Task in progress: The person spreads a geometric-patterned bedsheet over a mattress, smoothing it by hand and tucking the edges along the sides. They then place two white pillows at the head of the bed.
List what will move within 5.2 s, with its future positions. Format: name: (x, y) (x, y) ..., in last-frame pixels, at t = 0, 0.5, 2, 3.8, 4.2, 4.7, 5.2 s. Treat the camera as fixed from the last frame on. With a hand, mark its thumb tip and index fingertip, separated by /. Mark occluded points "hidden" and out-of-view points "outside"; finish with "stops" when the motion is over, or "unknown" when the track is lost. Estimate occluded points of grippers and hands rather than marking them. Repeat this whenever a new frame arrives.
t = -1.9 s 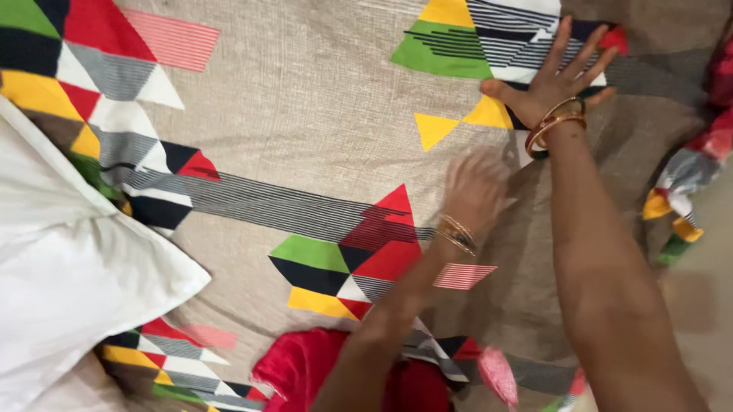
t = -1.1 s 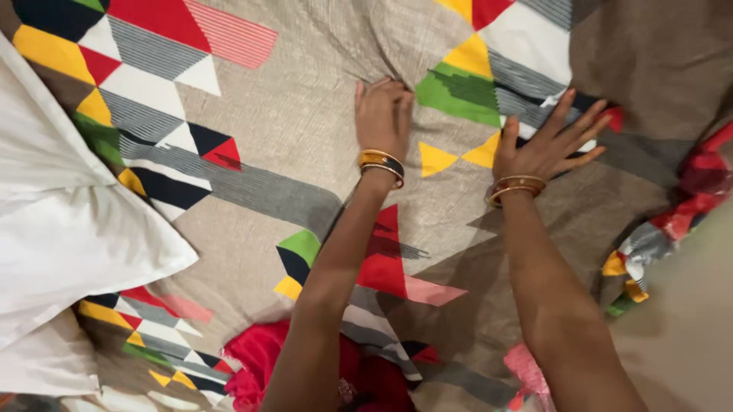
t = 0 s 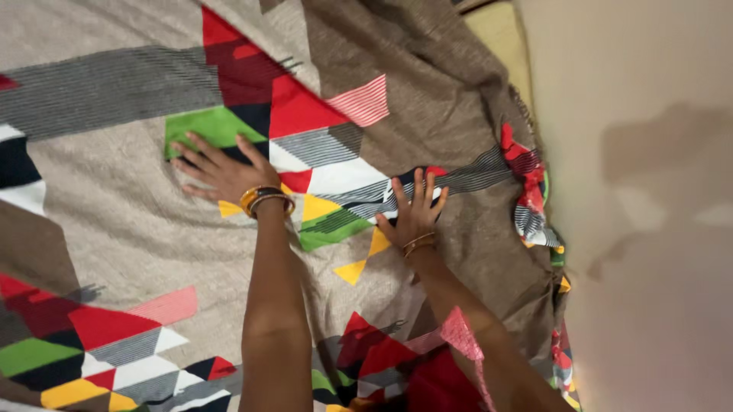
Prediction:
geometric-patterned bedsheet: (275, 172) (213, 146) (92, 58) (181, 42) (217, 82) (221, 31) outside
left hand: (236, 131)/(185, 131) (250, 158)/(201, 156) (251, 191)/(215, 195) (182, 94)/(144, 92) (149, 122)/(119, 110) outside outside
right hand: (376, 214)/(396, 178) (381, 225)/(396, 195) (349, 27)/outside outside outside outside outside

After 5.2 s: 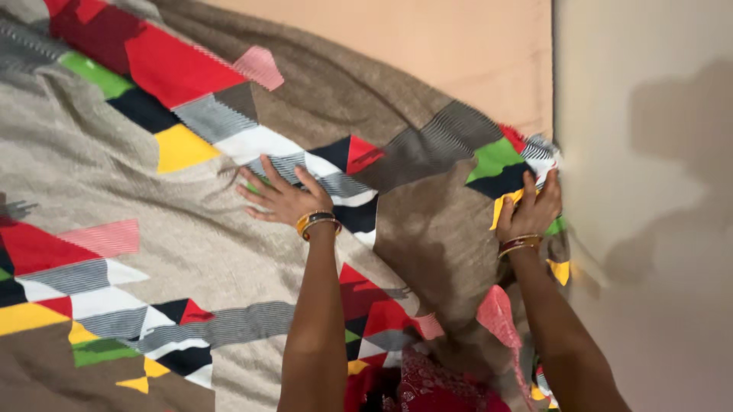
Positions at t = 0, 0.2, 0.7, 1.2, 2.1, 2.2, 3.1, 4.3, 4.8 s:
geometric-patterned bedsheet: (263, 229) (255, 224) (233, 228) (248, 249) (208, 233) (198, 235) (391, 230) (390, 324) (399, 303)
left hand: (295, 165)/(260, 155) (296, 169)/(262, 158) (304, 192)/(271, 182) (299, 173)/(265, 158) (306, 226)/(310, 213) (309, 228)/(299, 222) (449, 170)/(467, 162) (445, 321)/(420, 307) unknown
right hand: (507, 198)/(529, 173) (508, 200)/(530, 176) (512, 220)/(534, 194) (507, 199)/(527, 174) (502, 198)/(526, 174) (505, 198)/(527, 174) (485, 209)/(513, 202) (524, 320)/(517, 310) (546, 336)/(540, 328)

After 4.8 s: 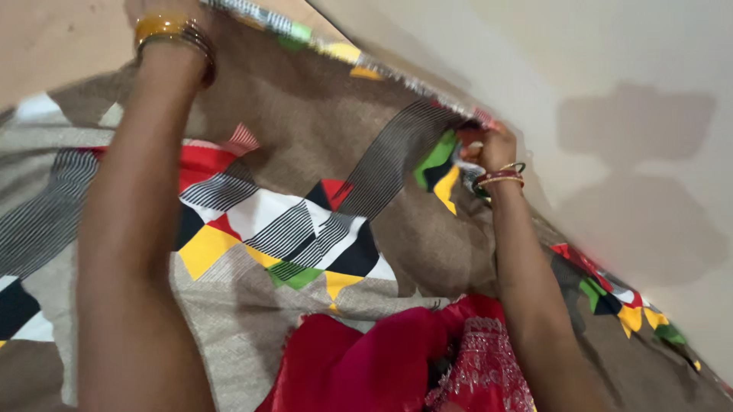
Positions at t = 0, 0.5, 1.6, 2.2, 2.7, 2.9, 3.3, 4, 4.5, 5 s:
geometric-patterned bedsheet: (321, 217) (373, 259) (394, 347) (330, 361) (328, 369) (314, 407) outside (313, 402) outside outside
right hand: (487, 127)/(476, 126) (464, 206)/(498, 172) (545, 271)/(566, 252) (567, 270)/(587, 249) (487, 229)/(509, 201) (395, 186)/(403, 155) (387, 170)/(396, 143) (391, 184)/(401, 156) (394, 183)/(405, 155) (398, 186)/(409, 157)

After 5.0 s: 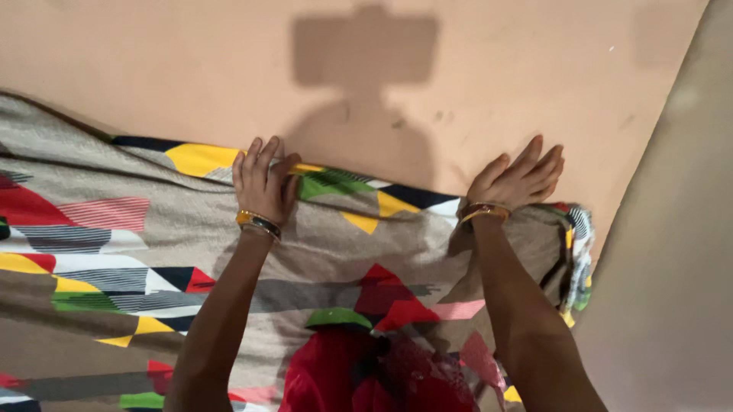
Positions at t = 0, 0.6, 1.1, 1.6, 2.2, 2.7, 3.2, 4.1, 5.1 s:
geometric-patterned bedsheet: (275, 269) (290, 277) (264, 340) (252, 350) (242, 353) (266, 301) (359, 280) (387, 213) (405, 161)
left hand: (296, 171)/(292, 155) (295, 139)/(290, 128) (256, 250)/(254, 246) (245, 294)/(245, 281) (336, 352)/(339, 303) (191, 239)/(194, 230) (456, 156)/(444, 99) (474, 90)/(450, 21) outside
right hand: (507, 152)/(544, 136) (514, 117)/(558, 96) (490, 248)/(498, 242) (422, 288)/(431, 268) (452, 340)/(449, 335) (460, 248)/(465, 224) (452, 204)/(508, 173) (570, 130)/(618, 124) (528, 154)/(567, 148)

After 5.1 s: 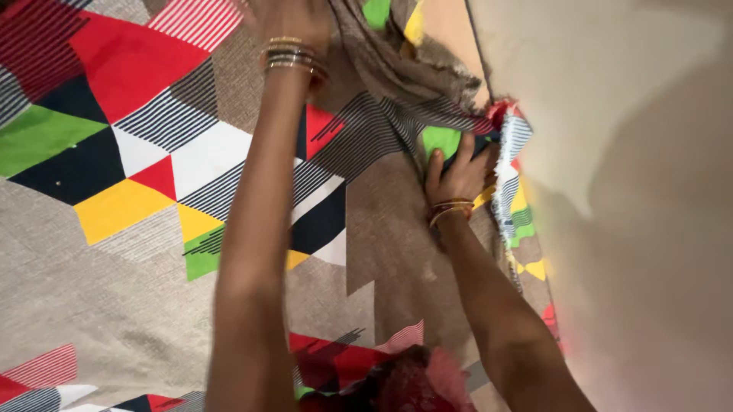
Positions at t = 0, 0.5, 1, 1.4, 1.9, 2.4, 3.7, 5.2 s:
geometric-patterned bedsheet: (304, 217) (280, 215) (259, 211) (254, 193) (256, 190) (259, 182) (207, 218) (218, 259)
left hand: outside (180, 132)/(125, 131) (198, 138)/(148, 133) (205, 142)/(155, 138) (203, 150)/(153, 146) (201, 150)/(152, 144) (217, 137)/(163, 131) (286, 277)/(254, 261)
right hand: (437, 154)/(470, 134) (442, 152)/(473, 131) (418, 99)/(477, 76) outside outside outside (294, 154)/(314, 120) (332, 119)/(357, 81)

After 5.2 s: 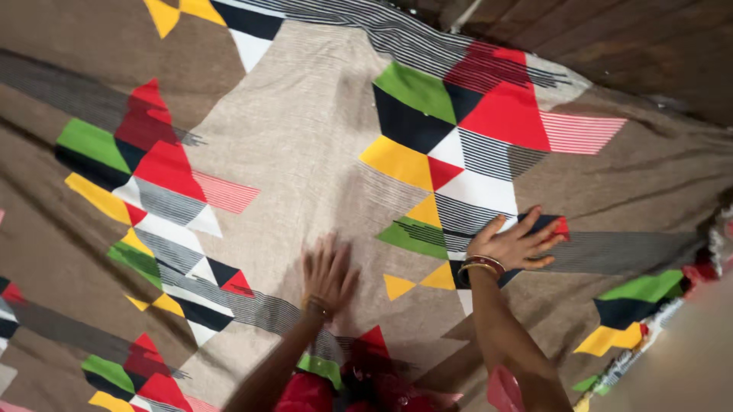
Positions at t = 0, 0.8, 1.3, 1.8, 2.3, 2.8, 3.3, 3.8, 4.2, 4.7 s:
geometric-patterned bedsheet: (332, 217) (336, 209) (338, 225) (291, 249) (306, 237) (328, 219) (379, 203) (372, 198) (378, 197) (379, 220)
left hand: (356, 270)/(345, 239) (334, 293)/(320, 267) (328, 286)/(315, 258) (354, 272)/(343, 254) (383, 268)/(381, 260) (396, 180)/(397, 174) (501, 172)/(484, 129) (543, 96)/(541, 60) (371, 223)/(350, 184) (296, 276)/(274, 251)
right hand: (505, 212)/(540, 206) (457, 193)/(496, 183) (577, 257)/(627, 248) (575, 281)/(611, 282) (574, 277)/(607, 278) (552, 288)/(590, 291) (508, 298)/(544, 300) (504, 302)/(538, 303) (505, 306)/(542, 308) (520, 300)/(556, 299)

